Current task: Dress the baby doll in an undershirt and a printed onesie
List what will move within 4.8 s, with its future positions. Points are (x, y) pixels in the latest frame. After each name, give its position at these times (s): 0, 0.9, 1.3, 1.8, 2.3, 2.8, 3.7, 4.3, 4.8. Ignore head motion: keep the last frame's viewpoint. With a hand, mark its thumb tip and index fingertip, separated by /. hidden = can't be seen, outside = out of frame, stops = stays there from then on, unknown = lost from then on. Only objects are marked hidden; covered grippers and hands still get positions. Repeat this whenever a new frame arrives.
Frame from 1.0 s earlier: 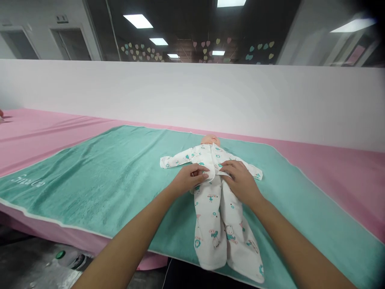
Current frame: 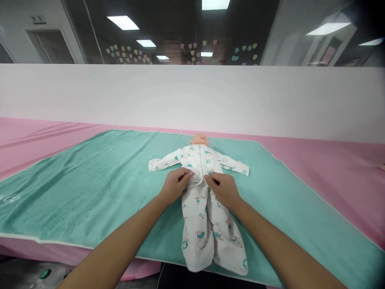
left hand: (191, 173)/(193, 179) (198, 144)/(199, 145) (198, 144)/(199, 147) (200, 145)/(201, 145) (200, 145)/(202, 147) (199, 147)/(201, 149) (200, 146)/(200, 146) (198, 146)/(199, 145) (202, 147)/(201, 150)
right hand: (207, 177)/(220, 186) (210, 152)/(211, 153) (203, 145)/(203, 147) (205, 146)/(203, 148) (204, 149)/(202, 149) (205, 150)/(204, 151) (202, 149)/(202, 150) stops

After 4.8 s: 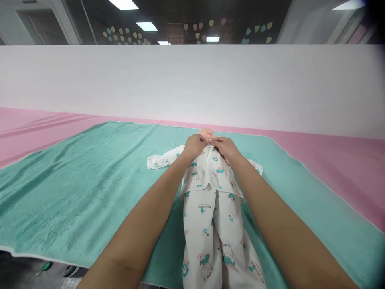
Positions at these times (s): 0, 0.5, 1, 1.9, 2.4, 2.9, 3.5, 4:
left hand: (208, 142)/(207, 146) (207, 140)/(207, 141) (208, 139)/(205, 143) (206, 142)/(206, 143) (209, 142)/(205, 141) (207, 143)/(202, 138) stops

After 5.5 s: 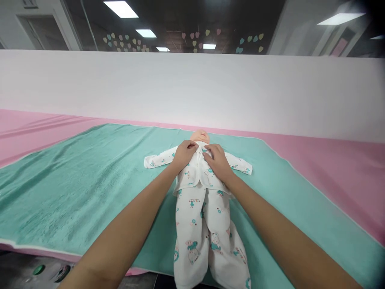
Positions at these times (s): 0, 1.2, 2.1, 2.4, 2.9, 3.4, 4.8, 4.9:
left hand: (196, 145)/(198, 147) (201, 150)/(201, 151) (199, 154)/(198, 149) (201, 152)/(199, 150) (197, 152)/(200, 151) (196, 152)/(199, 153) (199, 163)/(201, 162) (199, 164)/(200, 161)
right hand: (204, 153)/(203, 148) (204, 154)/(203, 151) (202, 156)/(202, 150) (204, 155)/(202, 152) (204, 155)/(202, 152) (196, 160)/(204, 163) (204, 168)/(204, 167) (204, 168)/(204, 168)

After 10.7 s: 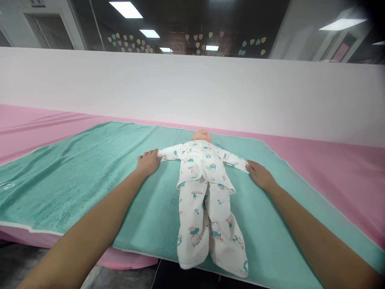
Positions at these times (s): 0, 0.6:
left hand: (160, 156)/(160, 150) (146, 148)/(145, 147)
right hand: (247, 165)/(246, 163) (257, 158)/(259, 163)

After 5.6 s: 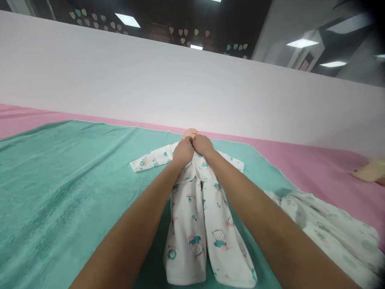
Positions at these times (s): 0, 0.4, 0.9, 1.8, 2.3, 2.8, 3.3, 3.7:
left hand: (188, 149)/(193, 140) (187, 149)/(194, 146) (186, 156)/(195, 149) (189, 159)/(198, 159) (187, 166)/(196, 163) (186, 168)/(195, 167) (188, 167)/(197, 166) (189, 167)/(196, 167)
right hand: (193, 141)/(193, 143) (192, 149)/(197, 150) (196, 150)/(199, 159) (201, 152)/(201, 158) (192, 170)/(195, 168) (199, 171)/(199, 177) (201, 169)/(201, 176) (201, 169)/(200, 175)

